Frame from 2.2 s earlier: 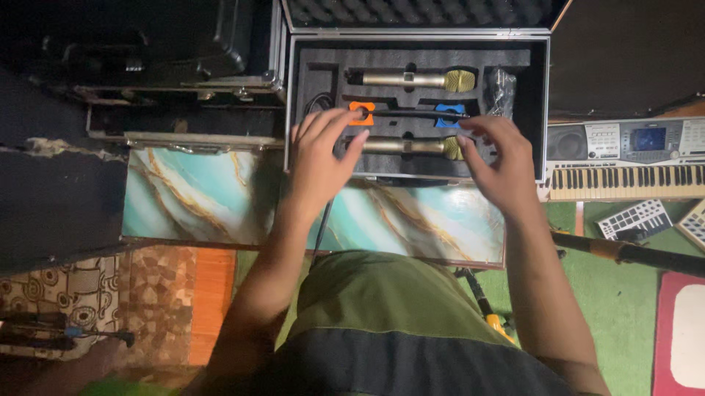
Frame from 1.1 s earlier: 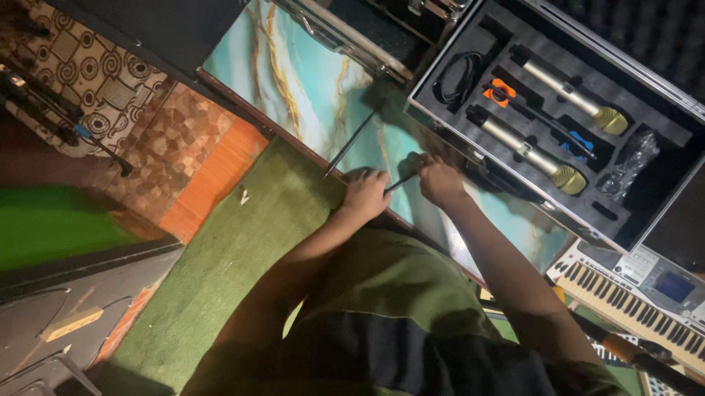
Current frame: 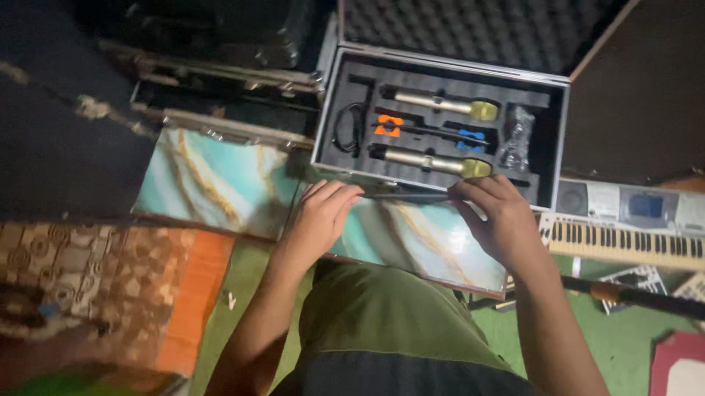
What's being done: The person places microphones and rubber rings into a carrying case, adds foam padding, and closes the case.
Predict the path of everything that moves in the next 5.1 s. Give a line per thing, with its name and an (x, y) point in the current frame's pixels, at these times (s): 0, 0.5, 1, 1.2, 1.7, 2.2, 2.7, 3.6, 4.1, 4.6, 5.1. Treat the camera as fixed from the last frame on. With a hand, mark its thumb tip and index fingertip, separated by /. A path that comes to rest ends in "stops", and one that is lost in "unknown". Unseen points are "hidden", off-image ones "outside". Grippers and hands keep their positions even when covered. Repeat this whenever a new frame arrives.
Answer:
black antenna rod: (405, 197) (447, 151) (443, 129) (441, 130) (438, 128) (451, 130) stops
black antenna rod: (292, 207) hidden hidden hidden hidden hidden hidden (306, 243) (289, 254) (260, 256) (481, 188)
left hand: (355, 201)/(358, 191) (419, 122)/(421, 116) (423, 100)/(421, 103) (424, 103)/(421, 103) (426, 100)/(423, 95) (448, 94)/(444, 72) (312, 211)/(290, 197) (315, 252)/(304, 248) (292, 262)/(284, 262) (242, 270)/(233, 260) (425, 182)/(429, 168)
right hand: (455, 207)/(453, 194) (513, 147)/(511, 136) (501, 111)/(502, 105) (498, 108)/(498, 101) (498, 107)/(498, 99) (532, 102)/(538, 84) (380, 168)/(370, 154) (327, 223)/(316, 218) (318, 236)/(310, 235) (317, 232)/(307, 224) (525, 203)/(519, 190)

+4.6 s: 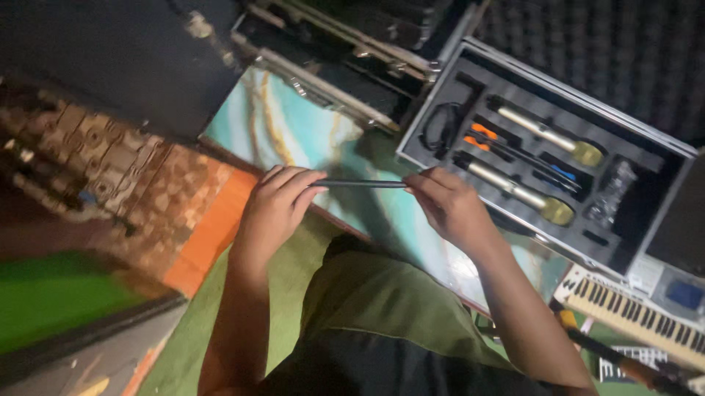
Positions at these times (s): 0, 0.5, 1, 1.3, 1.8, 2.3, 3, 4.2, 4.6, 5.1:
black antenna rod: (361, 184) (641, 250) (629, 200) (618, 197) (627, 189) (619, 187) (650, 192) outside stops
left hand: (322, 189)/(320, 174) (547, 208)/(561, 198) (567, 178)/(572, 171) (556, 175)/(558, 168) (560, 170)/(570, 157) (555, 162)/(558, 154) (593, 160)/(594, 145) (674, 276)/outside (662, 259)/(692, 208) (677, 340)/outside
right hand: (410, 195)/(406, 182) (632, 286)/(636, 270) (626, 233)/(629, 229) (618, 222)/(619, 217) (624, 215)/(633, 205) (625, 216)/(626, 208) (645, 219)/(658, 208) outside outside outside

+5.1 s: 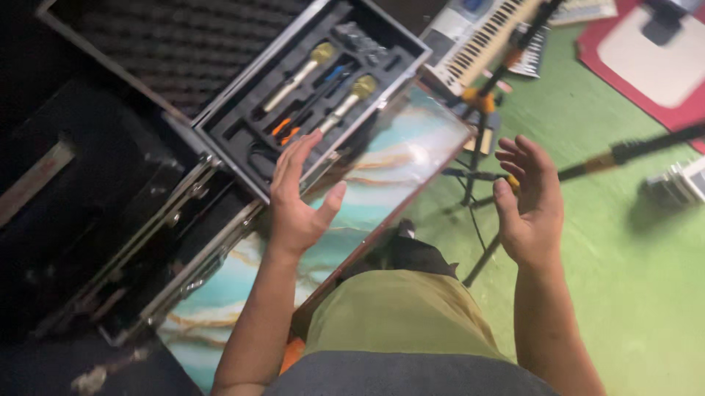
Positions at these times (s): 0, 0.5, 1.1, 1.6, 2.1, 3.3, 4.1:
left hand: (342, 185)/(315, 136) (490, 237)/(502, 194) outside outside outside outside outside
right hand: (498, 184)/(522, 139) (668, 373)/outside outside outside outside outside outside

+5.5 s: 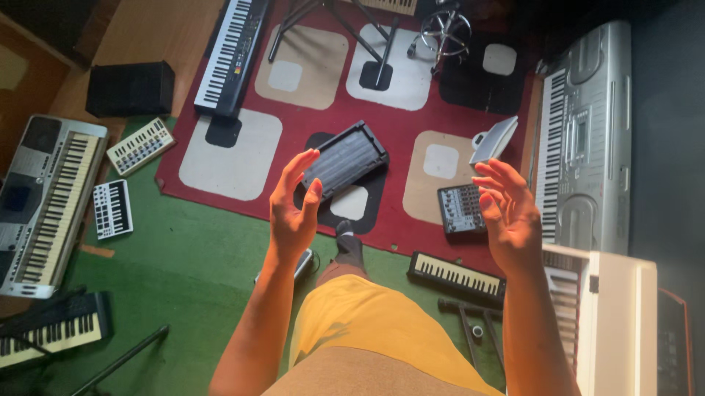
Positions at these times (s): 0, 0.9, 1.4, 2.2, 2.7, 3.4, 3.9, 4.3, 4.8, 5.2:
dark gray foam tray: (345, 161) (345, 161) (345, 161) (345, 161) (354, 149) (351, 134) (347, 94) (337, 65) (304, 54) (279, 59)
left hand: (318, 184)/(310, 152) outside (304, 11)/(287, 9) (317, 140)/(310, 141) (325, 166)/(313, 170) (316, 148)/(310, 147) (299, 126)/(286, 125) (275, 115)/(263, 113) (233, 114)/(218, 105) (220, 137)/(204, 131)
right hand: (483, 198)/(495, 161) outside outside (381, 111)/(384, 105) (384, 137)/(388, 130) (387, 126)/(388, 119) (398, 77)/(397, 68) (402, 41)/(397, 32) (386, 28)/(382, 14) (360, 27)/(352, 12)

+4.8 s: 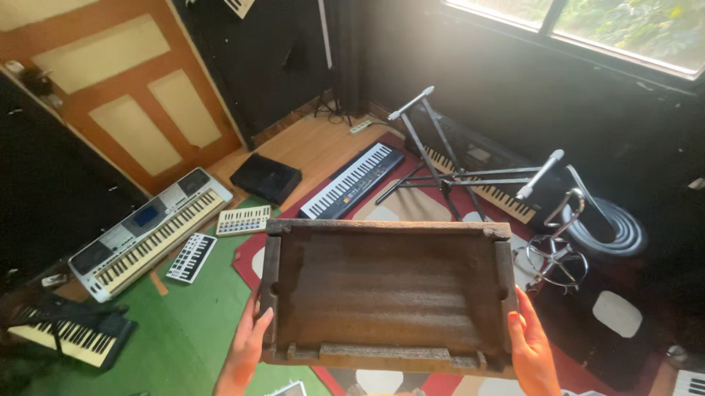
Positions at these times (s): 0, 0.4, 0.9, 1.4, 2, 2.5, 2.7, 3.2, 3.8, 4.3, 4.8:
dark gray foam tray: (388, 297) (358, 286) (338, 294) outside outside outside outside outside outside outside outside
left hand: (268, 308)/(266, 281) (236, 325)/(232, 300) outside outside outside outside outside outside outside outside outside
right hand: (512, 313)/(516, 288) (478, 294)/(478, 267) (442, 243)/(429, 225) (303, 278)/(288, 264) outside outside outside outside outside outside outside

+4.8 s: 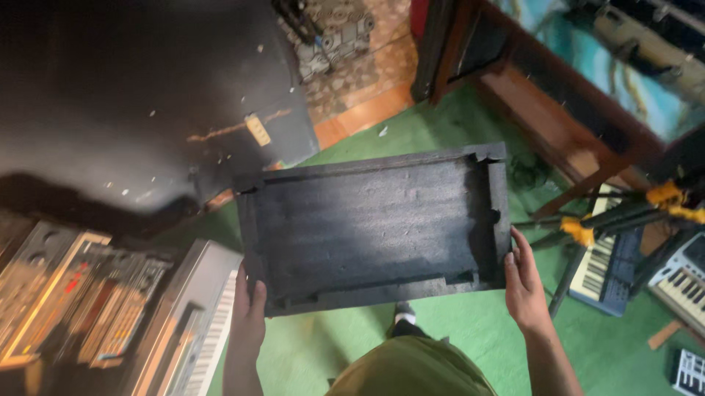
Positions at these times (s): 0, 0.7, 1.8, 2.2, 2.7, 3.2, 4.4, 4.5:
dark gray foam tray: (374, 229) (366, 116) (430, 0) outside outside outside outside outside
left hand: (261, 281)/(246, 263) (263, 152)/(253, 135) outside outside outside outside outside outside
right hand: (508, 257)/(512, 230) (474, 146)/(493, 132) (487, 68)/(505, 67) (497, 48)/(516, 46) (526, 31)/(545, 31) (560, 22)/(581, 23) (627, 39)/(644, 39) (630, 41)/(647, 41)

